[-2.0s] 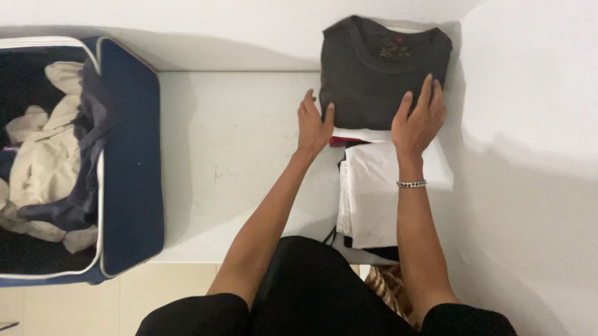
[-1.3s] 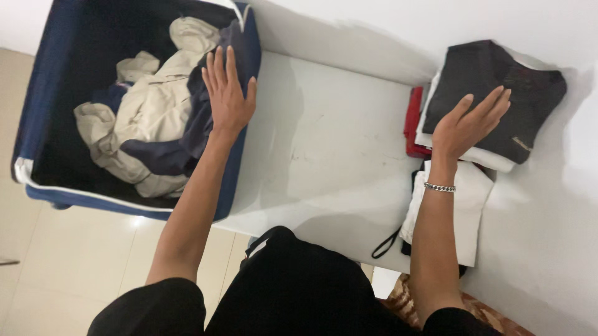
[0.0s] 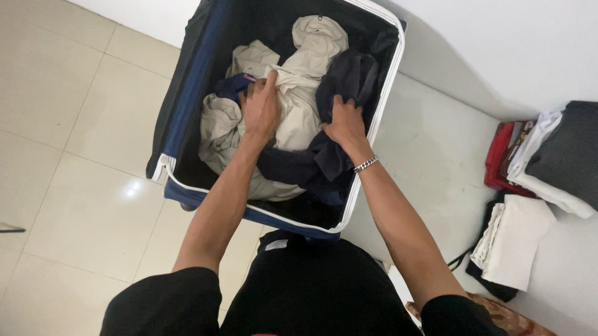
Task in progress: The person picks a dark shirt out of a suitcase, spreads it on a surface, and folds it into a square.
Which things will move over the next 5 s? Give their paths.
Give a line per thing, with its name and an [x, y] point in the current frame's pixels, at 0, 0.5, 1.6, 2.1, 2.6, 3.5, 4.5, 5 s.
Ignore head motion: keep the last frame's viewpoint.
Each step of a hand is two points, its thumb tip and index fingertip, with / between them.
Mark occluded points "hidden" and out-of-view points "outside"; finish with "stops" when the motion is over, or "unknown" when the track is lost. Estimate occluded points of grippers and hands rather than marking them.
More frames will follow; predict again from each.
dark navy-gray shirt: [329, 135] [311, 83] [275, 76] [271, 75] [247, 66] [248, 65] [237, 91] [237, 91]
cream garment: [290, 103] [282, 150] [292, 121] [233, 143] [273, 148] [268, 147] [280, 168] [273, 170]
blue garment: [231, 87] [231, 87] [231, 87] [231, 87] [302, 120] [297, 127] [333, 136] [318, 158]
left hand: [276, 91]/[274, 75] [267, 69]/[251, 39] [260, 70]/[257, 54] [295, 125]/[308, 90] [250, 103]/[241, 65] [255, 97]/[244, 60] [284, 141]/[297, 120] [286, 135]/[302, 124]
right hand: [322, 127]/[337, 97] [348, 45]/[343, 37] [253, 185]/[256, 165] [264, 203]/[273, 182] [307, 129]/[324, 98] [297, 168]/[306, 160] [348, 103]/[360, 89] [299, 153]/[293, 143]

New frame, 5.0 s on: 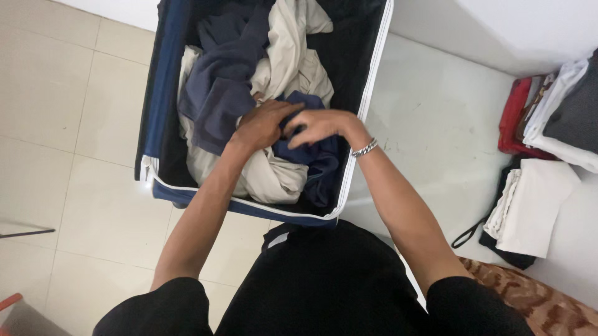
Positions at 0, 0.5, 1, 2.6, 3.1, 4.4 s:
dark navy-gray shirt: [221, 82] [221, 82] [221, 82] hidden hidden [193, 79]
cream garment: [266, 163] [276, 97] [266, 96] [244, 132] [258, 164] [251, 137]
blue garment: [313, 149] [308, 146] [320, 160] [318, 186] stops
black T-shirt with white lettering: hidden hidden [327, 83] [345, 48] [281, 60] [313, 53]
left hand: [278, 125]/[294, 113] [278, 94]/[277, 61] [298, 81]/[303, 61] [221, 78]/[167, 46] [196, 46]/[192, 29] [162, 97]/[155, 63]
right hand: [293, 145]/[286, 132] [292, 97]/[298, 81] [271, 142]/[267, 126] outside [350, 7]/[361, 23] [264, 160]/[269, 103]

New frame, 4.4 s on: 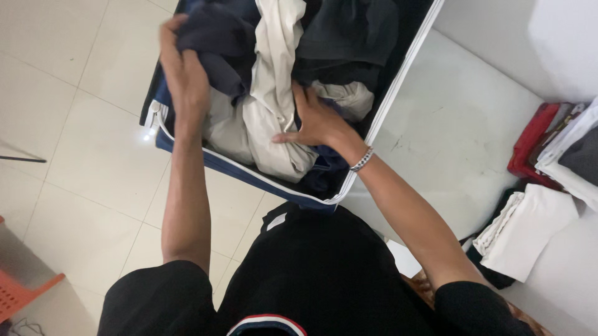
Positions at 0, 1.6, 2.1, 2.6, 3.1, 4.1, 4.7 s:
dark navy-gray shirt: [221, 42] hidden hidden [478, 51] [413, 120] [444, 158] [444, 159]
cream garment: [269, 112] [316, 91] stops

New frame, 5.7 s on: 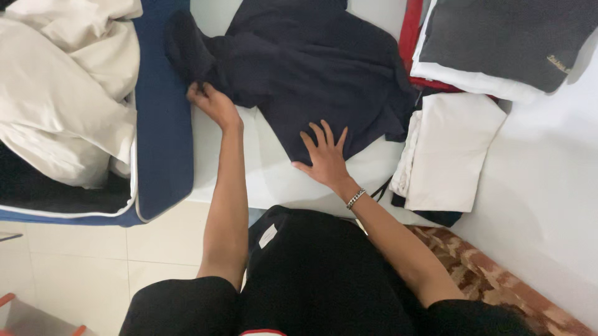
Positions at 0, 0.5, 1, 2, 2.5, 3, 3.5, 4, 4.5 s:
dark navy-gray shirt: [308, 75] [313, 94] [319, 98] [311, 68] [300, 84] [301, 86] [307, 55] [303, 68] [306, 67]
left hand: [204, 85]/[196, 80] [233, 158]/[237, 152] [280, 117]/[281, 102] [266, 63]/[253, 38] [267, 111]/[233, 81] [289, 70]/[293, 15] [274, 3]/outside [229, 59]/[206, 37] [218, 35]/[208, 27]
right hand: [295, 163]/[302, 137] [353, 196]/[353, 195] [341, 140]/[357, 117] [318, 126]/[340, 102] [327, 141]/[346, 119] [369, 60]/[376, 51] [338, 45]/[362, 9] [351, 116]/[372, 98] [356, 116]/[376, 99]

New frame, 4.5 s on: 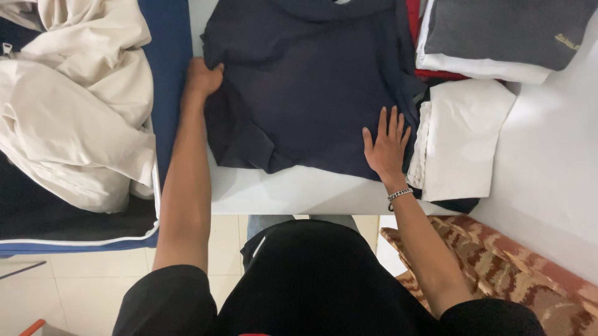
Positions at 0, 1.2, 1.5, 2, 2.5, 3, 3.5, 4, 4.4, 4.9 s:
dark navy-gray shirt: [310, 84] [314, 90] [312, 90] [301, 88] [306, 67] [303, 72] [301, 83] [303, 88] [305, 90] [306, 92]
left hand: [220, 64]/[209, 57] [262, 127]/[245, 103] [263, 131]/[240, 104] [250, 172]/[236, 149] [239, 192]/[235, 178] [231, 190]/[241, 177] [232, 204]/[248, 196] [228, 207]/[240, 193] [229, 159]/[220, 150] [227, 165]/[219, 156]
right hand: [366, 129]/[385, 109] [353, 181]/[359, 166] [352, 176]/[356, 170] [346, 157]/[361, 139] [349, 174]/[357, 153] [355, 172]/[356, 166] [267, 196]/[255, 184] [279, 191]/[271, 187] [277, 160]/[287, 151] [290, 157]/[296, 148]

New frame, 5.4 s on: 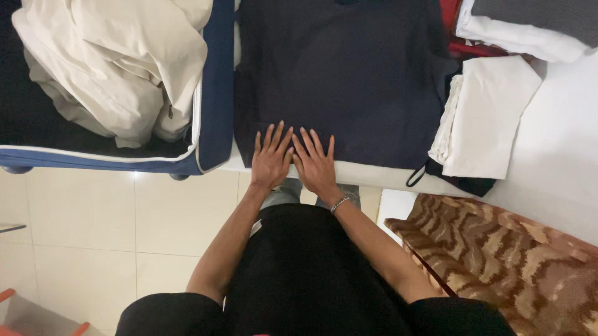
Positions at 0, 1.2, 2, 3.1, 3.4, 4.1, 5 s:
dark navy-gray shirt: [338, 79] [351, 73] [364, 59] [363, 79] [362, 84] [366, 75] [350, 72]
left hand: [292, 149]/[291, 128] [274, 152]/[275, 145] [260, 83]/[261, 82] [301, 154]/[278, 141] [285, 154]/[295, 145] [283, 89]/[278, 76] [245, 121]/[240, 122]
right hand: [293, 157]/[294, 137] [430, 164]/[429, 161] [467, 141]/[463, 134] [480, 176]/[481, 167] [478, 176]/[478, 170] [499, 116]/[501, 113] [500, 120]/[499, 126]

